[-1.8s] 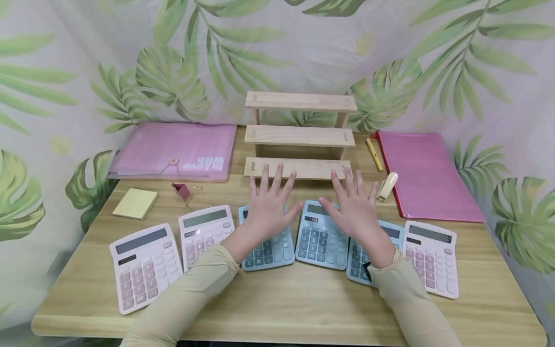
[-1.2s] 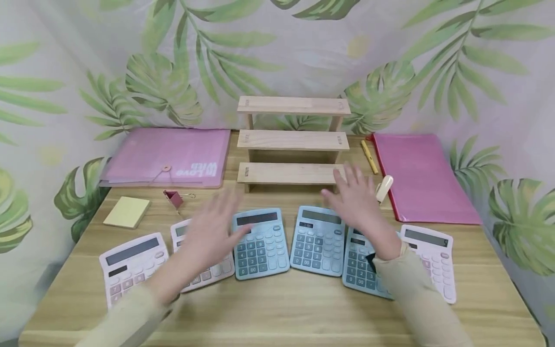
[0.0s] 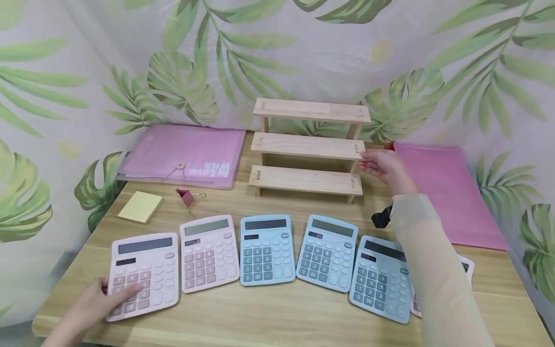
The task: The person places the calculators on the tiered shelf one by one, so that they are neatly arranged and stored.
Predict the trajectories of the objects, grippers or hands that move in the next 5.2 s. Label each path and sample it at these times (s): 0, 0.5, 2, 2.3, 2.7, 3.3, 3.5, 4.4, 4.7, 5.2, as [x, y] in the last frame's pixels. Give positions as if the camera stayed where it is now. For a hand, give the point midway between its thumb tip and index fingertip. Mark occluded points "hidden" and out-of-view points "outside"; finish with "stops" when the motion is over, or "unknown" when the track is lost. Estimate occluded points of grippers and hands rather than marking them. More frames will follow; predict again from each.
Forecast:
pink calculator: [144, 276] [177, 241] [284, 170] stops
pink calculator: [209, 253] [209, 253] [209, 253] [209, 253] [209, 253] [209, 253] [210, 249] [328, 199] [337, 182] [338, 175]
left hand: [124, 283] [157, 247] [257, 182] [259, 185] [250, 182] [175, 237] [181, 242] [292, 183] [302, 170] [319, 179]

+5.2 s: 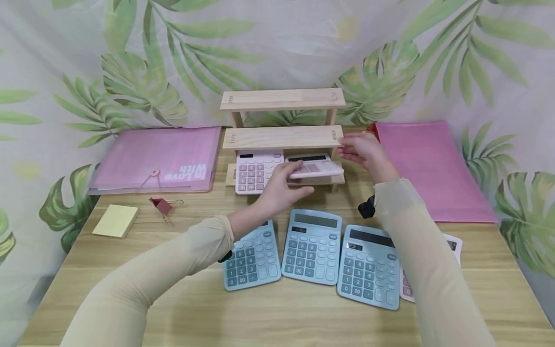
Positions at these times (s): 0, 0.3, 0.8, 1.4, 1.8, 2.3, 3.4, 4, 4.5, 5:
blue calculator: [251, 254] [251, 254] [251, 254] [251, 254] [251, 254] [237, 233] [263, 133] [258, 131] stops
left hand: [296, 173] [297, 176] [295, 180] [289, 183] [220, 223] [212, 208] [233, 132] [228, 126] [278, 221] [275, 224]

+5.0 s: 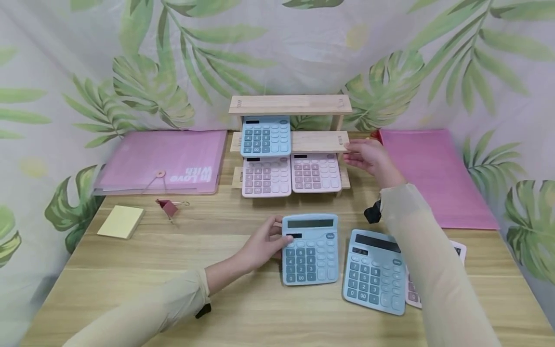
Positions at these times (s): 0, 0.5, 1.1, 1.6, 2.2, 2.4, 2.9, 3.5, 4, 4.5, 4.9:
blue calculator: [310, 249] [319, 148] [322, 142] [320, 137] [321, 140] [320, 140] [318, 136] [313, 136] stops
left hand: [281, 227] [286, 135] [289, 130] [291, 137] [302, 151] [301, 151] [295, 156] [223, 140] [228, 142] unknown
right hand: [335, 145] [336, 144] [336, 143] [336, 143] [336, 143] [336, 143] [335, 144] [335, 144] [403, 167] [442, 275] [443, 276]

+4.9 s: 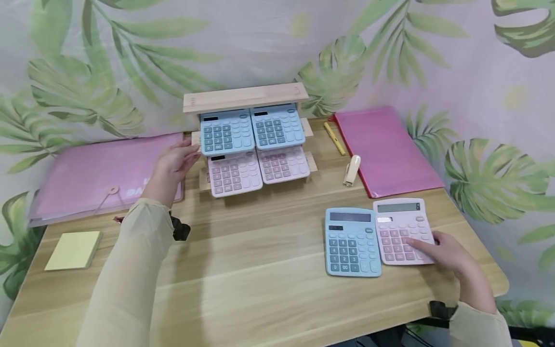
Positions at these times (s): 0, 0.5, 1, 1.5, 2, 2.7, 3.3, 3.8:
blue calculator: [352, 242] [352, 242] [352, 242] [352, 242] [352, 242] [350, 241] [328, 222] [221, 124]
pink calculator: [404, 231] [354, 172] [297, 102] [278, 88] stops

